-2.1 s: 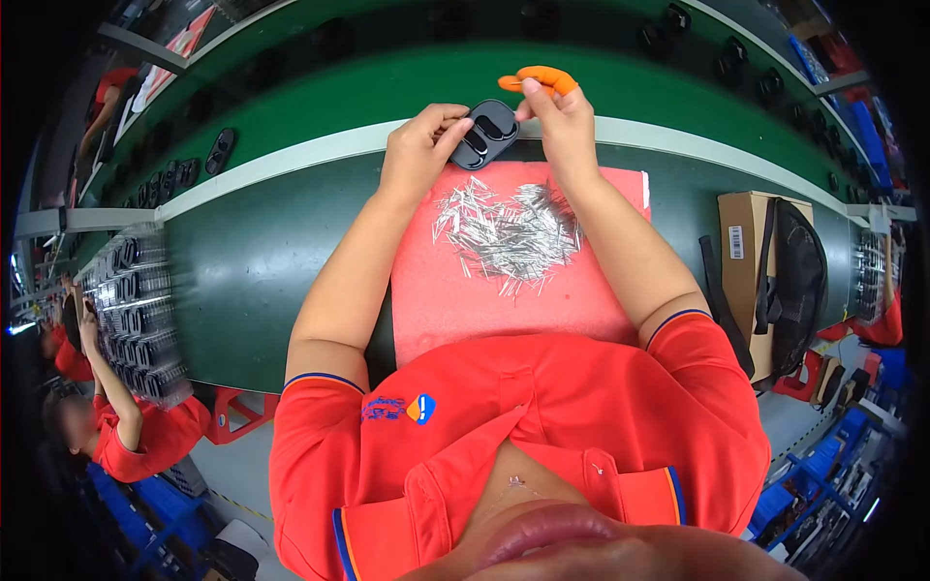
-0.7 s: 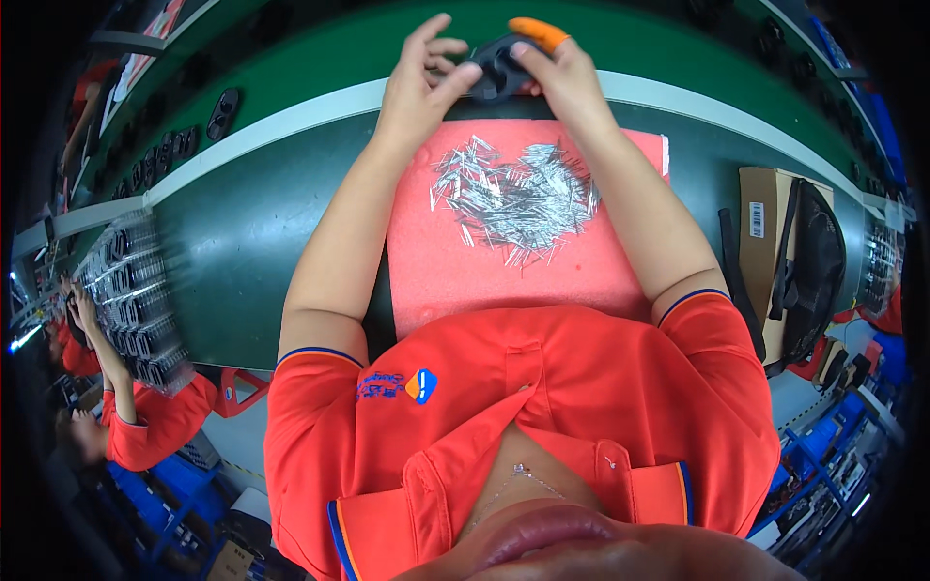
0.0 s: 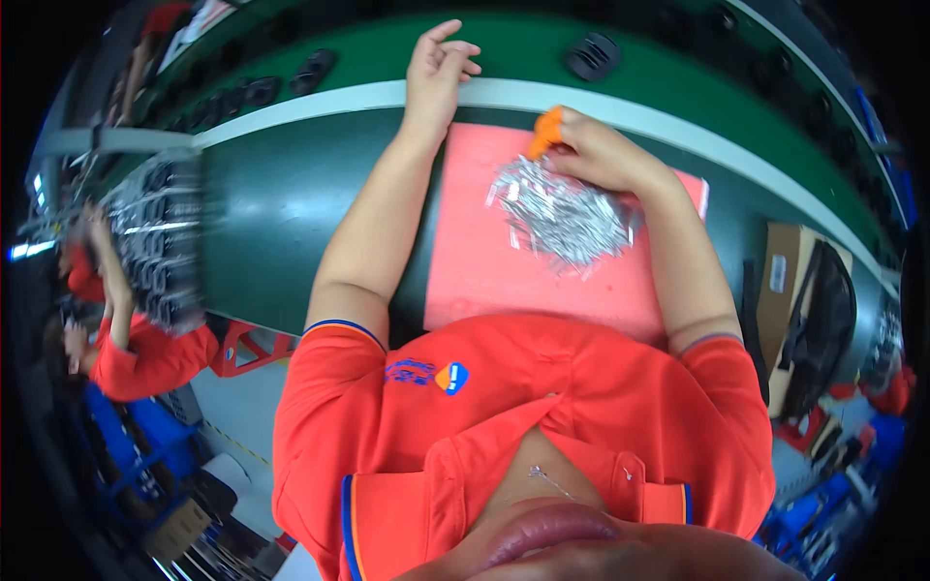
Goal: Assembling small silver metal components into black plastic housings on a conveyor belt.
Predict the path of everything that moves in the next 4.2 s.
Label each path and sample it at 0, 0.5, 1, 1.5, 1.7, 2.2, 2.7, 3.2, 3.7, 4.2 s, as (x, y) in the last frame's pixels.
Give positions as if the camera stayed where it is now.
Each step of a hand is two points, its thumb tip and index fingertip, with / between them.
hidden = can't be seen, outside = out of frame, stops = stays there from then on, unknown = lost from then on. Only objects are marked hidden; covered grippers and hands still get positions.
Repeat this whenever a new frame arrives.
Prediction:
black plastic housing: (312, 70) (320, 59) (546, 90) (558, 114) (560, 114) (564, 113) (568, 116) (554, 112) (572, 48) (642, 64)
black plastic housing: (262, 90) (262, 90) (262, 90) (262, 90) (262, 90) (262, 90) (262, 90) (262, 90) (262, 90) (373, 42)
left hand: (462, 45)/(459, 27) (336, 70)/(326, 64) (524, 86)/(514, 59) (537, 100)/(536, 88) (537, 100)/(535, 90) unknown
right hand: (552, 163)/(541, 152) (561, 113)/(556, 106) (600, 67)/(594, 56) (560, 87)/(557, 75) (561, 85)/(555, 76) (562, 84)/(554, 71) (561, 87)/(554, 76) (562, 86)/(557, 64) (583, 95)/(594, 56) (558, 156)/(553, 135)

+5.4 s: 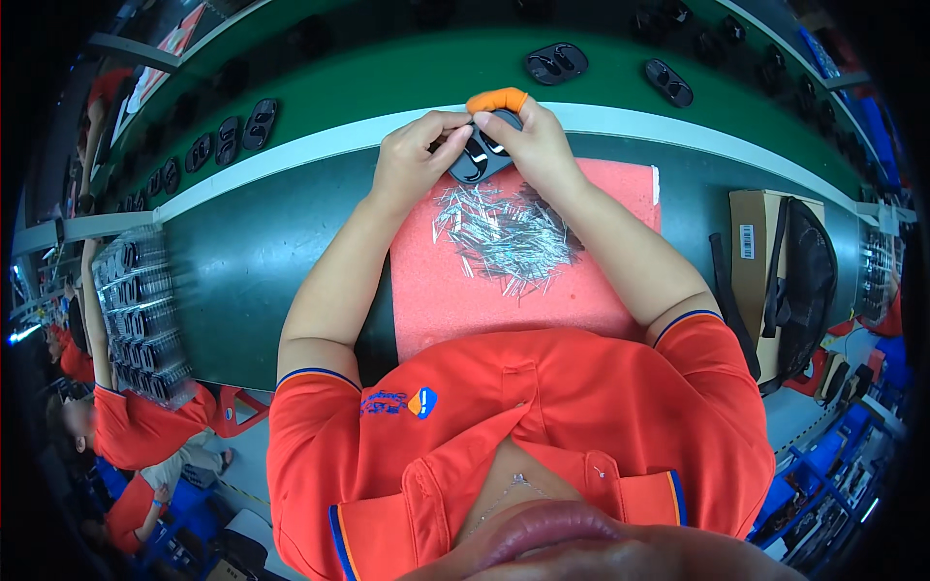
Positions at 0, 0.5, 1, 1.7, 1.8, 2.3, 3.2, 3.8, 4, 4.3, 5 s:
black plastic housing: (480, 148) (503, 130) (634, 78) stops
black plastic housing: (260, 123) (260, 123) (296, 108) (417, 95) (413, 93) (435, 105) (481, 140) (504, 127) (499, 75) (529, 62) (529, 62)
black plastic housing: (228, 139) (228, 139) (228, 139) (228, 139) (228, 139) (228, 139) (228, 139) (228, 139) (228, 139) (348, 76) (440, 97)
left hand: (467, 132)/(466, 114) (467, 136)/(468, 99) (286, 109)/(272, 109) (401, 88)/(419, 84) (400, 87)/(418, 85) (419, 95)/(424, 89) (464, 123)/(460, 112) (461, 130)/(454, 97) (393, 94)/(366, 74) (342, 90)/(333, 87) (402, 98)/(395, 76)
right hand: (479, 118)/(476, 107) (508, 102)/(503, 82) (494, 179)/(474, 151) (487, 169)/(482, 157) (486, 172)/(482, 161) (491, 138)/(483, 117) (488, 106)/(481, 92) (510, 104)/(507, 84) (521, 91)/(532, 59) (498, 184)/(483, 167) (478, 172)/(475, 158)

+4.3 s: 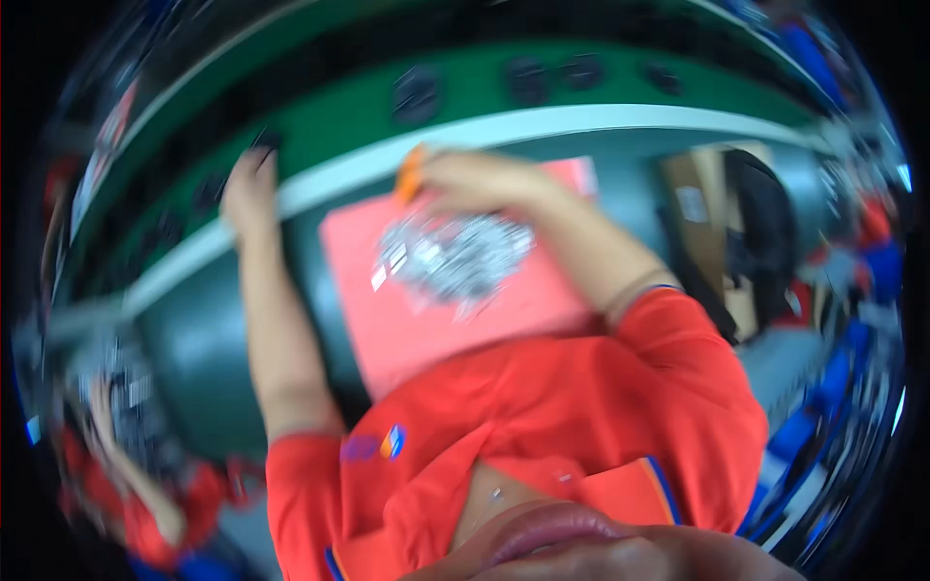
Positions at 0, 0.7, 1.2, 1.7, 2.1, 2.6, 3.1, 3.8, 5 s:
black plastic housing: (264, 148) (347, 149) (394, 175) (361, 201) (336, 212) (341, 134) (320, 132) stops
black plastic housing: (211, 192) (211, 192) (211, 192) (211, 192) (211, 192) (211, 192) (228, 194) (194, 200) (285, 221)
left hand: (265, 160)/(257, 159) (318, 156)/(308, 137) (355, 164)/(359, 147) (331, 179)/(333, 164) (313, 188)/(313, 172) (220, 175)/(194, 162) (216, 189)/(211, 187) (213, 186)/(228, 179) (293, 201)/(292, 184)
right hand: (425, 214)/(407, 202) (404, 209)/(399, 196) (386, 133)/(386, 122) (343, 170)/(343, 160) (325, 176)/(323, 153) (348, 149)/(349, 115) (321, 262)/(321, 253) (316, 252)/(315, 240) (315, 165)/(314, 154)

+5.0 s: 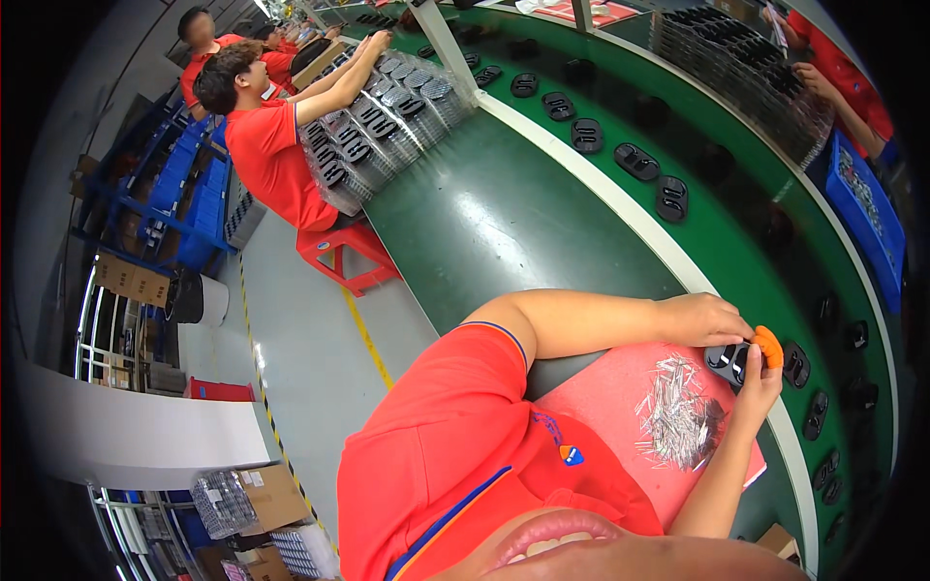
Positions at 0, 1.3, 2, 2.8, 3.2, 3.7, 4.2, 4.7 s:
black plastic housing: (731, 359) (715, 343) (739, 318) (803, 371) stops
black plastic housing: (671, 198) (671, 198) (671, 198) (705, 252) (723, 311) (721, 329) (722, 329) hidden
black plastic housing: (636, 161) (636, 161) (636, 161) (636, 161) (636, 161) (636, 161) (636, 161) (711, 234)
left hand: (735, 345)/(747, 338) (721, 330)/(733, 322) (713, 294)/(724, 273) (704, 224)/(713, 208) (715, 286)/(722, 280) (717, 307)/(725, 299) (712, 309)/(727, 300) (697, 238)/(705, 220)
right hand: (757, 346)/(761, 334) (743, 327)/(746, 315) (751, 319)/(759, 304) (685, 335)/(691, 330) (745, 314)/(745, 302) (733, 311)/(739, 301) (735, 312)/(746, 296) (732, 318)/(752, 302)

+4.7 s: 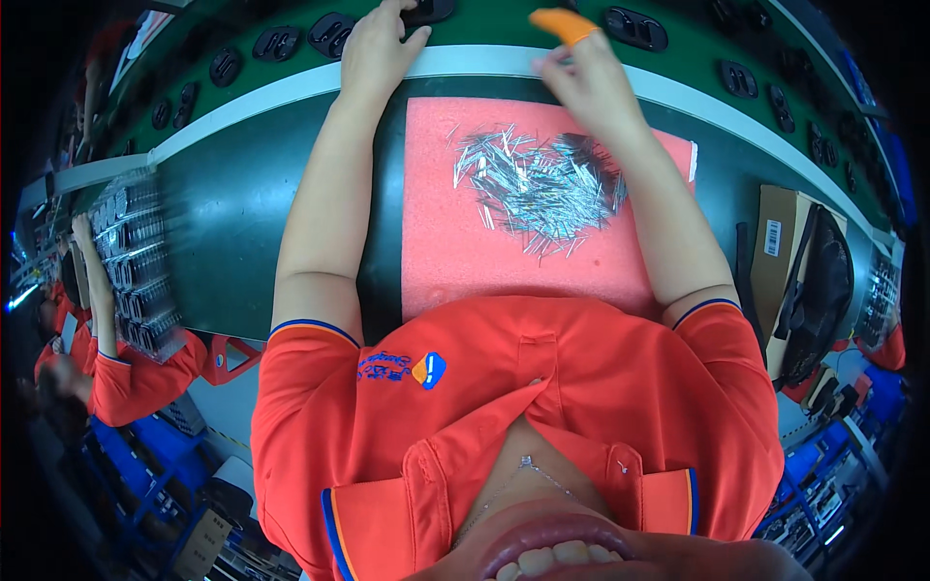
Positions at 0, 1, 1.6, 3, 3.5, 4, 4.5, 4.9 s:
black plastic housing: (424, 9) (509, 31) (543, 73) (450, 3) stops
black plastic housing: (333, 33) (333, 33) (333, 33) (449, 35) (472, 13) (461, 11) (456, 15) (488, 68)
left hand: (422, 25)/(412, 3) (490, 22)/outside (527, 52)/(531, 37) (460, 19)/(449, 14) (480, 2)/(489, 13) (469, 2)/(476, 12) (463, 7)/(471, 2) (511, 50)/(513, 37)
right hand: (538, 58)/(546, 24) (548, 49)/(547, 46) (549, 40)/(549, 27) (516, 144)/(508, 132) (521, 136)/(509, 128) (523, 131)/(516, 120) (526, 88)/(521, 80) (560, 32)/(556, 22)

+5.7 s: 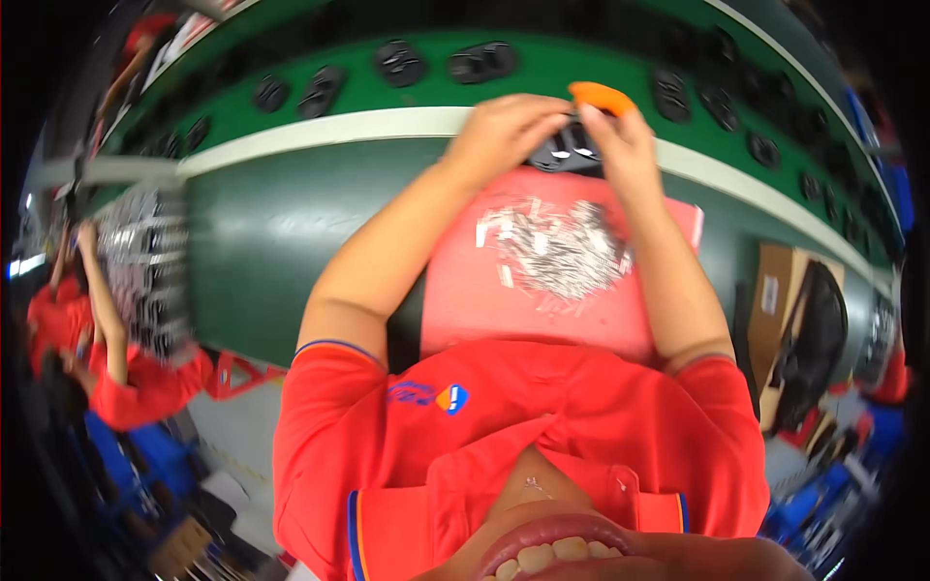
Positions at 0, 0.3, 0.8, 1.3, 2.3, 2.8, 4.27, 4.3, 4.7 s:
black plastic housing: (570, 145) (567, 149) (565, 145) (574, 147) (642, 103) (674, 84) stops
black plastic housing: (482, 62) (482, 62) (482, 62) (482, 62) (534, 76) (547, 129) (527, 148) (527, 147) (581, 69)
black plastic housing: (398, 62) (398, 62) (398, 62) (398, 62) (398, 62) (398, 62) (398, 62) (398, 62) (489, 44)
left hand: (560, 122)/(564, 107) (560, 124)/(562, 110) (554, 121)/(555, 107) (549, 123)/(554, 108) (514, 77)/(518, 72) (533, 113)/(530, 95) (506, 131)/(521, 108) (507, 129)/(522, 106) (467, 69)/(479, 53)
right hand: (584, 109)/(579, 91) (583, 111)/(578, 94) (576, 108)/(569, 94) (578, 108)/(577, 85) (541, 211)/(541, 190) (609, 94)/(608, 74) (547, 111)/(552, 79) (548, 110)/(551, 78) (577, 127)/(583, 89)

